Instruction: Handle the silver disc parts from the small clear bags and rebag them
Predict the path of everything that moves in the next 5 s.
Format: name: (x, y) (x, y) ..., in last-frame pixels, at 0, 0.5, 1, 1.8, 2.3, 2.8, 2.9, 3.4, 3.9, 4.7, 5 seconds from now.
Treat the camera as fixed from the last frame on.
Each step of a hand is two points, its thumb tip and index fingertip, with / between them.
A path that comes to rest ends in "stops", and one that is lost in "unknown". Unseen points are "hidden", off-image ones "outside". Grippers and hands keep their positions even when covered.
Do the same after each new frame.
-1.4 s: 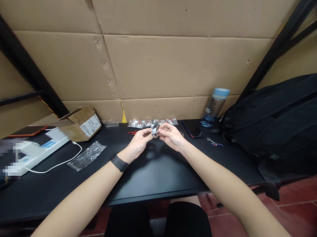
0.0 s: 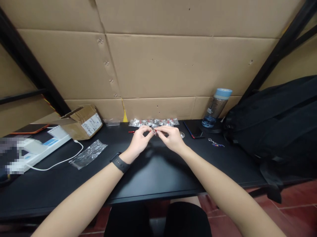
silver metal disc: (155, 132) (156, 139) (157, 145) (155, 143) (155, 143) (155, 143) (155, 143) (155, 143) (156, 143) (155, 133) (156, 130)
silver metal disc: hidden hidden hidden (178, 130) (167, 128) (156, 130) (155, 130) (156, 130) (169, 141) (163, 143) (159, 131)
small red loop: (154, 132) (157, 135) (159, 142) (156, 140) (156, 140) (156, 140) (156, 140) (156, 140) (155, 136) (154, 130) (154, 130)
small red loop: (134, 132) (134, 132) (134, 132) (135, 132) (147, 130) (153, 131) (153, 130) (154, 130) (170, 135) (164, 139) (158, 129)
left hand: (156, 131)/(155, 134) (152, 128)/(154, 127) (158, 143)/(159, 143) (137, 134)/(135, 133) (146, 129)/(146, 131) (155, 132)/(156, 132) (155, 132)/(156, 131) (153, 132)/(153, 133) (158, 142)/(160, 141) (152, 132)/(154, 133) (153, 130)/(153, 130)
right hand: (157, 133)/(153, 131) (160, 136)/(158, 138) (164, 139)/(164, 137) (179, 136)/(175, 131) (163, 135)/(161, 127) (157, 138)/(156, 126) (157, 138)/(155, 127) (158, 131)/(157, 134) (170, 137)/(171, 138) (164, 143)/(164, 142) (159, 130)/(160, 130)

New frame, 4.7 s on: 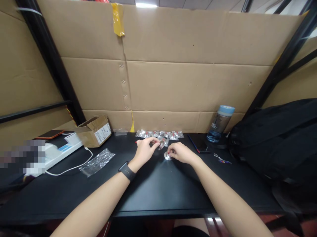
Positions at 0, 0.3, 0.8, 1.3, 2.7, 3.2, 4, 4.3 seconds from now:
silver metal disc: (161, 145) (162, 142) (162, 144) (166, 145) (177, 156) (173, 158) (169, 160) (168, 159)
silver metal disc: (168, 156) (165, 143) (163, 144) (168, 145) (178, 155) (174, 158) (170, 160) (169, 159)
small clear plastic bag: (121, 133) (121, 133) (121, 133) (123, 134) (168, 154) (168, 155) stops
small red loop: (160, 142) (160, 142) (160, 144) (146, 151) stops
small red loop: (170, 152) (166, 142) (163, 144) (167, 145) (177, 153) (174, 156) (173, 168) (173, 168)
left hand: (159, 143)/(160, 145) (159, 142)/(159, 142) (158, 140)/(158, 142) (123, 136)/(125, 136) (167, 165)/(174, 160) (166, 170)/(173, 164) (160, 171)/(169, 171) (160, 172)/(168, 172)
right hand: (169, 156)/(169, 155) (165, 143)/(166, 142) (165, 143)/(162, 137) (163, 151)/(161, 142) (178, 161)/(176, 154) (179, 163)/(175, 158) (176, 162)/(174, 163) (176, 165)/(175, 165)

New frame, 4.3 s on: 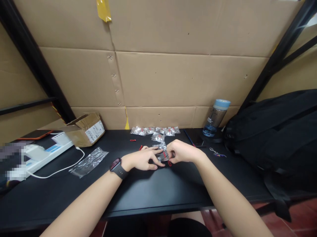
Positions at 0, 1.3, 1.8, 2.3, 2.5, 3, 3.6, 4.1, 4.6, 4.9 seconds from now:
silver metal disc: (164, 155) (159, 145) (160, 147) (158, 142) (152, 139) (147, 134) stops
silver metal disc: (165, 155) (160, 145) (161, 147) (159, 142) (153, 139) (148, 134) stops
silver metal disc: hidden hidden hidden hidden hidden (180, 144) (175, 141) (159, 140) stops
small clear plastic bag: (162, 153) (159, 145) (160, 147) (158, 142) (152, 139) (147, 134) stops
small red loop: (141, 147) (141, 147) (141, 147) (141, 147) (141, 147) (141, 147) (151, 145) (156, 141) (156, 142) (157, 143)
left hand: (156, 168)/(164, 168) (157, 148)/(159, 143) (156, 149)/(157, 144) (157, 145)/(158, 145) (148, 138)/(150, 137) (139, 136)/(142, 135) (151, 145)/(154, 144) (157, 141)/(157, 145) (156, 140)/(157, 142) (155, 140)/(156, 142)
right hand: (173, 161)/(171, 161) (163, 152)/(163, 150) (167, 147)/(164, 143) (162, 144)/(160, 144) (170, 139)/(167, 138) (179, 150)/(176, 142) (176, 147)/(171, 140) (161, 147)/(158, 137) (160, 147)/(158, 136) (158, 147)/(158, 137)

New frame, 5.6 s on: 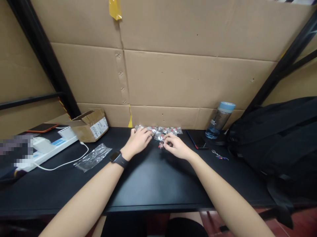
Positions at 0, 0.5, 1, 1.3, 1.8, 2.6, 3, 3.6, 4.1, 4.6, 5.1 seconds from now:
silver metal disc: (162, 145) (167, 154) stops
silver metal disc: hidden (181, 147) (182, 147) (183, 149) (163, 139) (160, 139) (158, 140) (162, 139) (161, 139) (162, 141) (162, 142)
small red loop: (160, 145) (169, 152) (169, 152) (169, 152) hidden hidden hidden hidden hidden hidden hidden
small red loop: (138, 138) (139, 138) (160, 143) (158, 142) (160, 139) (159, 139) (159, 139) (160, 139) (160, 139) stops
left hand: (150, 138)/(152, 138) (139, 139)/(140, 140) (160, 144)/(158, 145) (158, 144)/(157, 143) (160, 139)/(161, 141) (158, 139)/(158, 141) (158, 142)/(158, 146) (158, 140)/(159, 141) (159, 140)/(159, 141) (158, 140)/(159, 142) (158, 141)/(158, 144)
right hand: (164, 145)/(165, 148) (177, 145)/(175, 144) (184, 151)/(178, 144) (187, 155)/(179, 148) (164, 145)/(163, 135) (160, 147)/(162, 138) (160, 148)/(159, 141) (161, 143)/(163, 138) (161, 146)/(163, 138) (162, 140)/(162, 139) (159, 147)/(162, 142)

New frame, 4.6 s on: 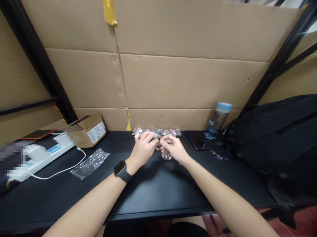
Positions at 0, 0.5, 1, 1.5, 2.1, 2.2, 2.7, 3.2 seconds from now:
silver metal disc: (166, 155) (166, 155) (166, 155) (166, 155) (166, 155) (165, 156) (168, 151) (174, 140)
silver metal disc: (160, 144) (161, 144) (160, 143) (161, 145) (155, 153) (155, 154) (157, 152) (157, 148)
small red loop: hidden hidden hidden hidden (168, 152) (168, 153) (169, 147) (172, 139)
small red loop: (158, 143) (158, 144) (159, 145) (160, 146) (154, 150) (154, 151) (155, 148) (155, 145)
left hand: (157, 143)/(158, 144) (157, 144)/(157, 146) (159, 146)/(158, 147) (162, 151)/(163, 143) (156, 150)/(155, 151) (155, 150)/(154, 152) (156, 149)/(155, 151) (155, 145)/(155, 147)
right hand: (161, 142)/(161, 142) (158, 150)/(161, 144) (161, 145)/(161, 148) (162, 145)/(162, 148) (168, 158)/(167, 153) (168, 158)/(168, 157) (169, 150)/(169, 151) (169, 140)/(169, 142)

